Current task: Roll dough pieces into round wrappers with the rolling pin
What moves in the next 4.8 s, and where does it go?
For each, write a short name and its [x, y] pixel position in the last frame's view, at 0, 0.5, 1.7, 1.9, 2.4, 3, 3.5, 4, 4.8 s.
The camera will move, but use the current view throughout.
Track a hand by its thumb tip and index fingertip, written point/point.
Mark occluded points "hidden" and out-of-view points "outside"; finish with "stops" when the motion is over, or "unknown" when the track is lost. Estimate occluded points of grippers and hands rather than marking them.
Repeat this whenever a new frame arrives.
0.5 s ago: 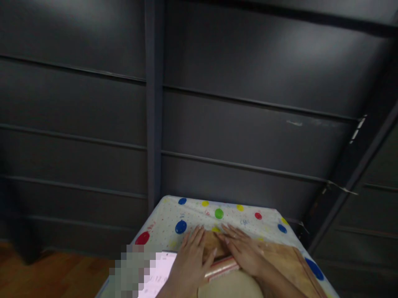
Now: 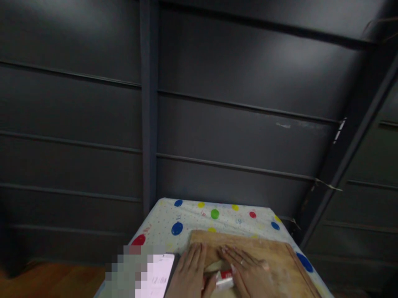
wooden rolling pin with red and white label: [224, 280] [217, 262] [226, 284] [224, 275] [220, 272] [221, 275] [222, 276] [228, 287] [220, 264]
left hand: [214, 278]/[207, 249] [209, 244]/[206, 229] outside/[218, 266] [216, 284]/[217, 263] [219, 274]/[215, 263] [218, 276]/[216, 264] [217, 283]/[214, 268] outside/[215, 271] [208, 254]/[206, 233]
right hand: [232, 273]/[221, 254] [224, 239]/[217, 230] [235, 297]/[226, 265] [235, 282]/[225, 258] [231, 262]/[223, 257] [232, 265]/[224, 260] [233, 275]/[225, 263] [249, 274]/[239, 257] [235, 242]/[228, 231]

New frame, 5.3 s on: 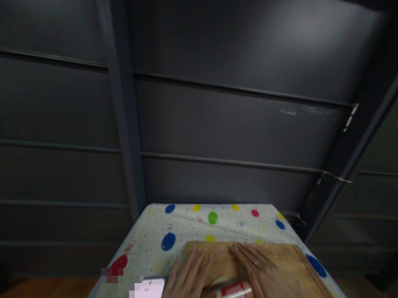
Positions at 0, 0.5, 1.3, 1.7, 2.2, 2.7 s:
wooden rolling pin with red and white label: [230, 291] [232, 295] [223, 269] [226, 273] [265, 251] [264, 254]
flat round dough wrapper: [222, 281] [222, 281] [222, 281] [222, 281] outside [232, 295]
right hand: [245, 271]/[233, 249] [248, 274]/[236, 250] [238, 240]/[232, 229] [236, 275]/[227, 253] [287, 282]/[278, 267] [288, 284]/[280, 264]

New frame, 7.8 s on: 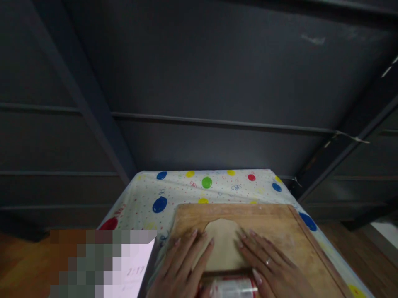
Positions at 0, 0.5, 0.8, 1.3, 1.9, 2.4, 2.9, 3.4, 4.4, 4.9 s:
wooden rolling pin with red and white label: [230, 288] [232, 290] [225, 256] [228, 271] [225, 261] [221, 266] [218, 262] [211, 281] [215, 273] [206, 290]
right hand: [253, 273]/[238, 247] [252, 271]/[239, 241] [245, 227]/[235, 206] [254, 243]/[243, 218] [252, 216]/[244, 204] [256, 286]/[243, 249] [245, 264]/[242, 233] [241, 296]/[231, 260] [235, 278]/[235, 248] outside/[211, 272]

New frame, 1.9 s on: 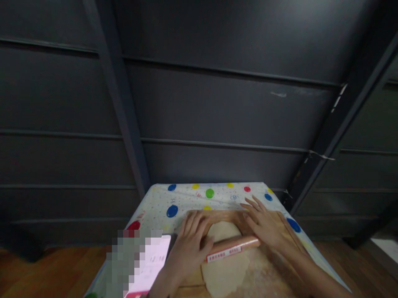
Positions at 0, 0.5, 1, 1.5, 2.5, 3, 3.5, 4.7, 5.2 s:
wooden rolling pin with red and white label: [226, 250] [223, 253] [221, 253] [216, 264] [219, 259] [212, 271] [205, 275] [203, 273] [203, 273]
left hand: [206, 237]/[211, 220] [210, 222]/[209, 207] [220, 218]/[214, 205] [209, 229]/[212, 212] [237, 223]/[235, 213] [227, 244]/[232, 220] [220, 245]/[229, 225] [219, 247]/[229, 233] [223, 244]/[230, 230]
right hand: [246, 216]/[240, 208] [249, 266]/[239, 239] [241, 251]/[239, 230] [238, 273]/[230, 248] [234, 264]/[233, 240] [214, 287]/[216, 259] unknown

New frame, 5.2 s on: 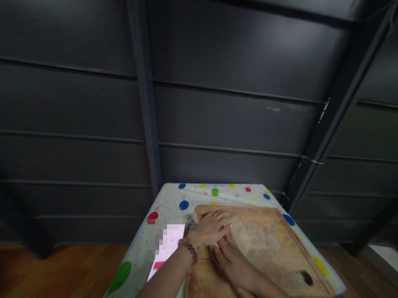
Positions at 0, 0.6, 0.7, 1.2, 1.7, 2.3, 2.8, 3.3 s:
wooden rolling pin with red and white label: [215, 248] [214, 249] [214, 251] [212, 255] [206, 259] [242, 265] [247, 238] [246, 236]
flat round dough wrapper: [238, 238] [238, 238] [238, 238] [238, 238] [238, 238] [238, 238] [228, 244] [229, 245]
left hand: [230, 228]/[235, 219] [228, 229]/[234, 219] [228, 229]/[234, 220] [229, 236]/[233, 223] [224, 243]/[230, 229] [212, 213]/[219, 196] [220, 281]/[224, 250] [219, 256]/[219, 235]
right hand: [213, 247]/[207, 231] [212, 251]/[206, 234] [212, 252]/[205, 234] [210, 257]/[204, 235] unknown

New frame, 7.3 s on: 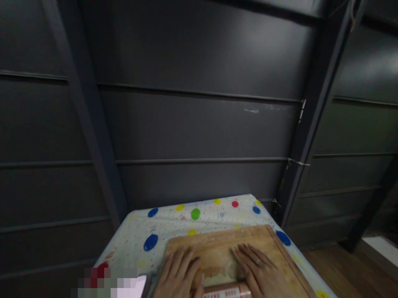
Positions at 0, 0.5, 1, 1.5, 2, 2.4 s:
wooden rolling pin with red and white label: [224, 292] [221, 278] outside [220, 270] [223, 296] [219, 269]
left hand: [200, 280]/[201, 261] [199, 255]/[202, 246] [203, 289]/[203, 261] [202, 244]/[197, 232] [207, 290]/[204, 262] [202, 249]/[201, 237]
right hand: [247, 274]/[234, 254] [238, 247]/[233, 233] [248, 282]/[236, 258] [234, 237]/[231, 227] [244, 281]/[231, 259] [234, 241]/[229, 231]

